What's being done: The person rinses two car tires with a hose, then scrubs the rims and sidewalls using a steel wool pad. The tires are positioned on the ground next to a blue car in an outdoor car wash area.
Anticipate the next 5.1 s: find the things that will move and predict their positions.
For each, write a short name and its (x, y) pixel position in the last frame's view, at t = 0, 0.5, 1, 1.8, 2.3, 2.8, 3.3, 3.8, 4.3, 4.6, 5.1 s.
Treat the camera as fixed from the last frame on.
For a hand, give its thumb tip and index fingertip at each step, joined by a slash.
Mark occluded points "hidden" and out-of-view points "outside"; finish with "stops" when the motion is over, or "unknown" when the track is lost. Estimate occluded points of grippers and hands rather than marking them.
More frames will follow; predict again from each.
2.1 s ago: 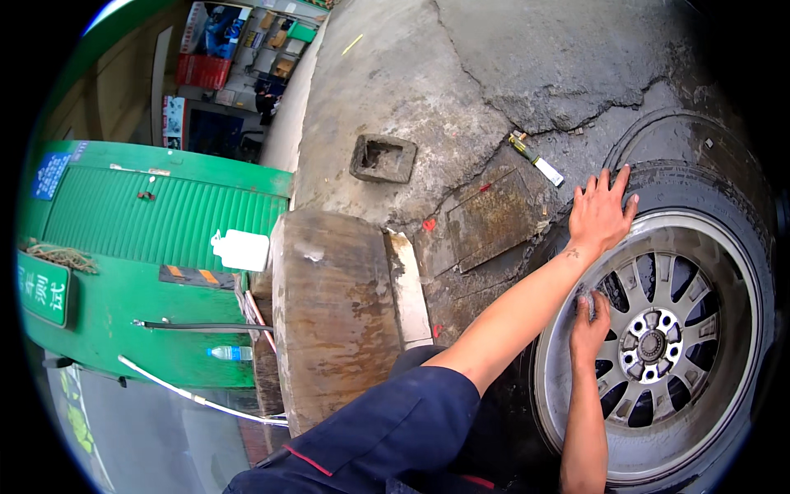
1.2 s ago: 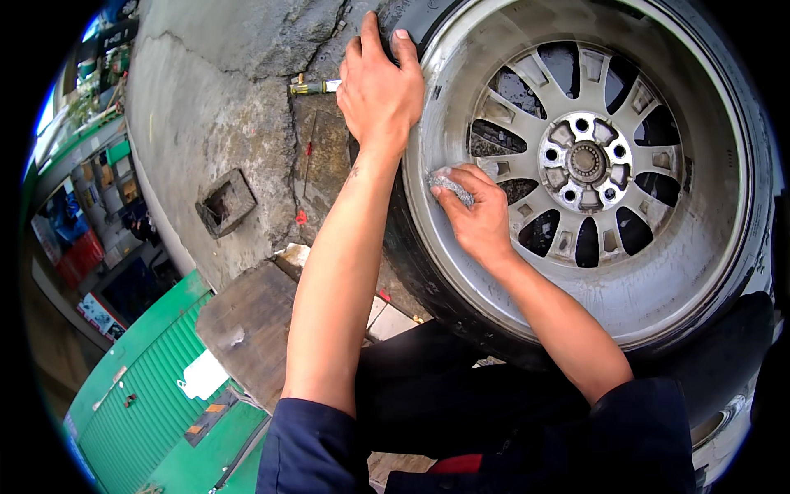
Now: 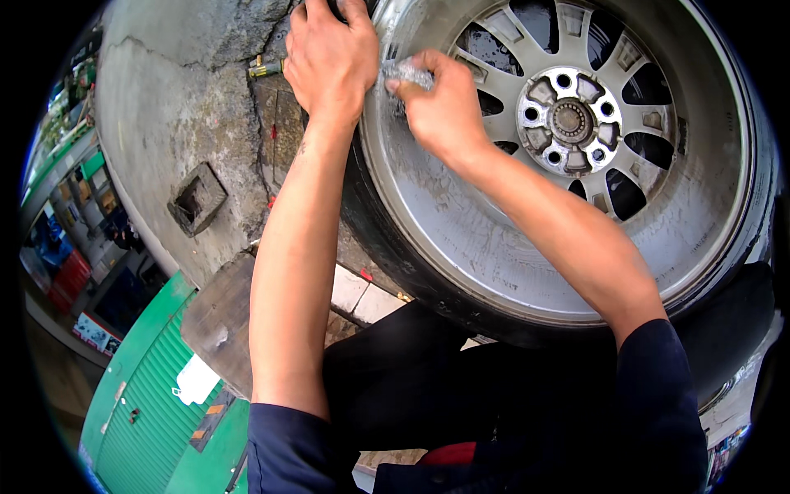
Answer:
steel wool pad: (405, 82) (410, 97) (422, 89) (412, 67) (419, 40) (421, 52) (423, 48) (416, 49) (410, 75) (410, 94) (411, 96)
right hand: (393, 75)/(403, 70) (398, 81)/(411, 66) (408, 76)/(418, 70) (402, 56)/(413, 50) (406, 24)/(416, 19) (410, 33)/(421, 26) (411, 26)/(421, 20) (405, 26)/(417, 21) (394, 59)/(406, 50) (393, 69)/(411, 56) (395, 78)/(414, 60)

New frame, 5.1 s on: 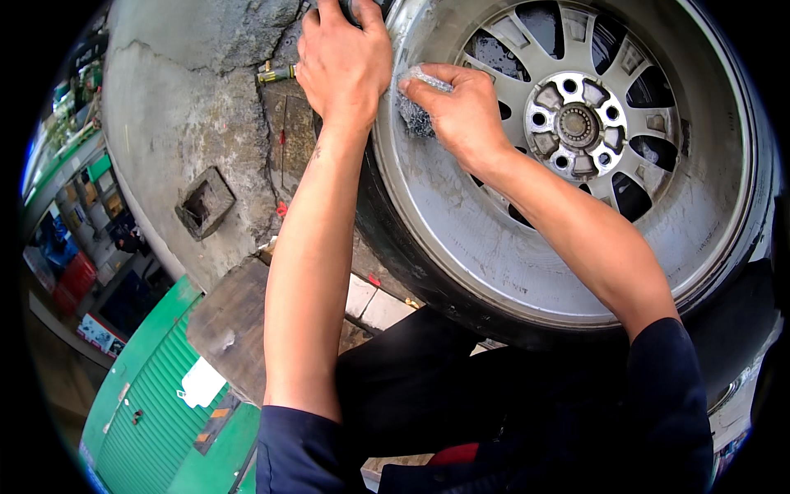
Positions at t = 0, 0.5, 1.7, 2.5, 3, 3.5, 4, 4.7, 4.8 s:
steel wool pad: (417, 100) (419, 91) (417, 88) (427, 51) (420, 79) (420, 79) (463, 19) (429, 93) (430, 99)
left hand: outside outside outside outside outside outside outside (365, 9)/outside (364, 9)/outside
right hand: (402, 82)/(420, 64) (402, 75)/(417, 56) (403, 65)/(418, 56) (401, 44)/(414, 30) (402, 60)/(415, 46) (400, 65)/(415, 54) outside (423, 80)/(426, 72) (421, 87)/(426, 77)

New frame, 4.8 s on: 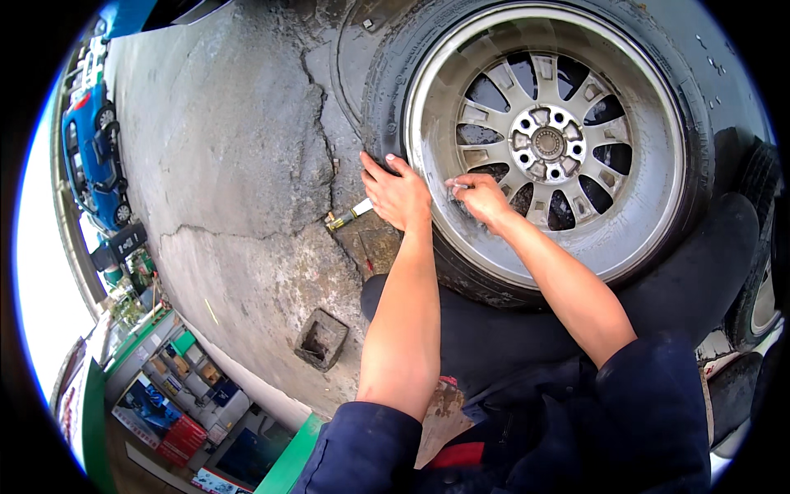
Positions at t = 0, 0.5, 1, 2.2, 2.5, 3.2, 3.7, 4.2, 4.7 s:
steel wool pad: (458, 191) (463, 207) (448, 191) (444, 181) (440, 177) (444, 188) (445, 200) (442, 182) (435, 165)
right hand: (449, 188)/(447, 179) (450, 206)/(458, 197) (441, 189)/(448, 178) (437, 180)/(438, 167) (436, 183)/(435, 172) (438, 190)/(437, 176) (440, 201)/(435, 187) (437, 184)/(434, 170) (429, 164)/(428, 154)

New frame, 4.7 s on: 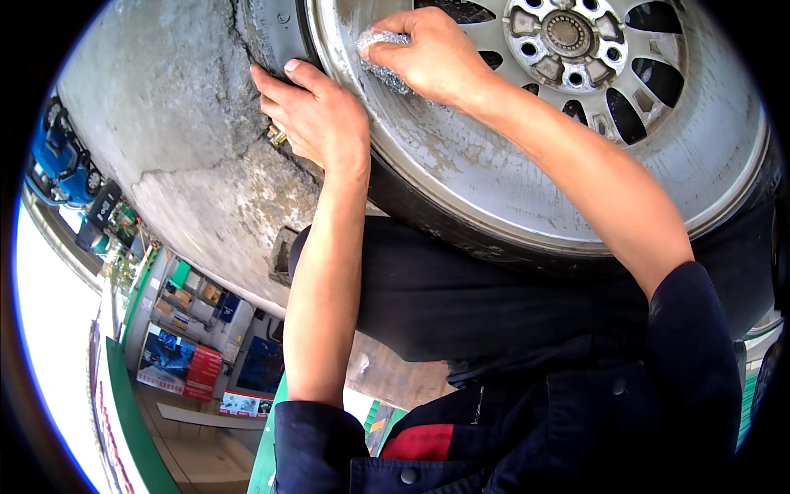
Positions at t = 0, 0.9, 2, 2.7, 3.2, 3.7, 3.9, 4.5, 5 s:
steel wool pad: (381, 56) (388, 72) (369, 51) (393, 97) (393, 105) (383, 72) (411, 92) (528, 101) (516, 112)
right hand: (369, 56)/(371, 40) (382, 79)/(377, 56) (360, 56)/(356, 40) (381, 96)/(377, 80) (379, 109)/(375, 94) (375, 79)/(378, 61) (398, 122)/(407, 72) (523, 118)/(527, 86) (510, 140)/(509, 103)

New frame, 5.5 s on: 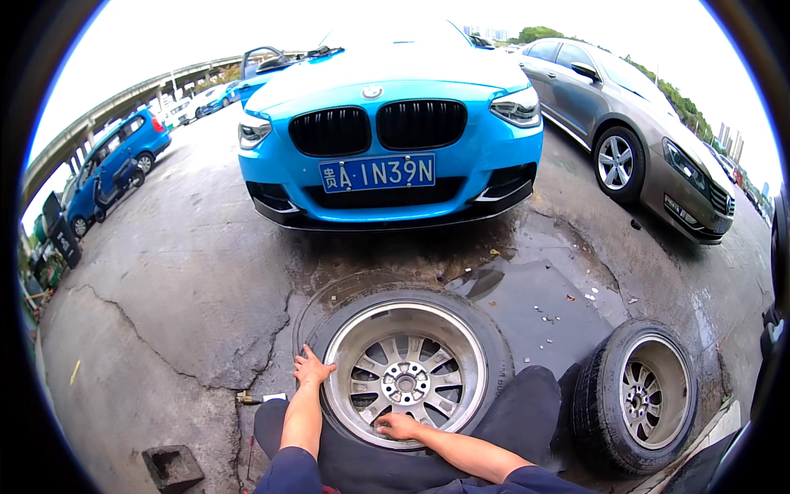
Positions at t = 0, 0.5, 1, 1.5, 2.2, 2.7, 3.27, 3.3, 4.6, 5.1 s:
steel wool pad: (379, 426) (393, 428) (394, 431) (393, 433) (355, 411) (342, 386) (340, 390) (340, 387) (341, 377) (340, 390)
left hand: (336, 368)/(301, 345) (343, 367)/(307, 345) (343, 365)/(308, 345) (313, 346)/(306, 353) (309, 347)/(304, 356) (306, 345)/(301, 355) stops
right hand: (376, 432)/(375, 427) (386, 438)/(396, 422) (387, 437)/(391, 428) (386, 439)/(387, 433) (348, 411)/(349, 408) (338, 386)/(339, 382) (336, 381)/(338, 383) (336, 380)/(337, 383) (336, 372)/(339, 372) (333, 387)/(338, 381)

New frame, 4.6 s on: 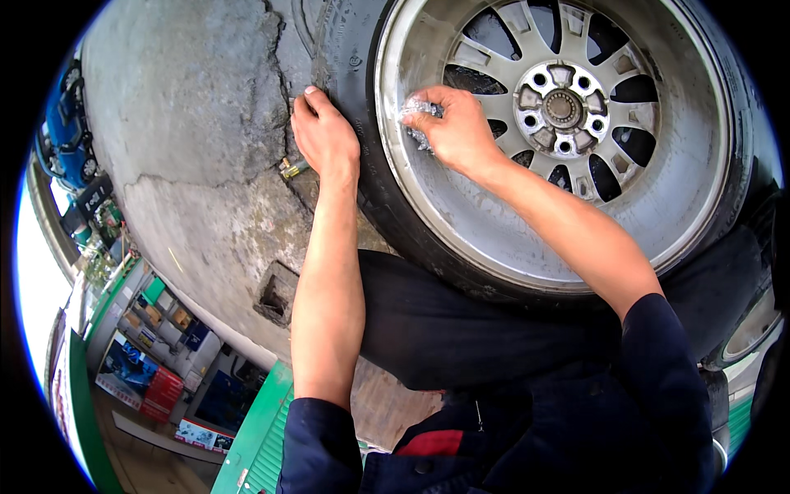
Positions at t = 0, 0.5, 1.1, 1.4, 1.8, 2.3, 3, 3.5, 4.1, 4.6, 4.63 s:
steel wool pad: (418, 121) (426, 163) (430, 153) (434, 165) (416, 144) (422, 153) (415, 135) (421, 144) (452, 191) (423, 84) (436, 55)
right hand: (405, 117)/(410, 106) (410, 165)/(415, 137) (415, 140)/(418, 125) (426, 167)/(426, 152) (412, 142)/(409, 128) (415, 155)/(414, 139) (405, 134)/(410, 124) (404, 134)/(409, 121) (433, 184)/(431, 171) (415, 67)/(422, 62) (417, 58)/(426, 53)

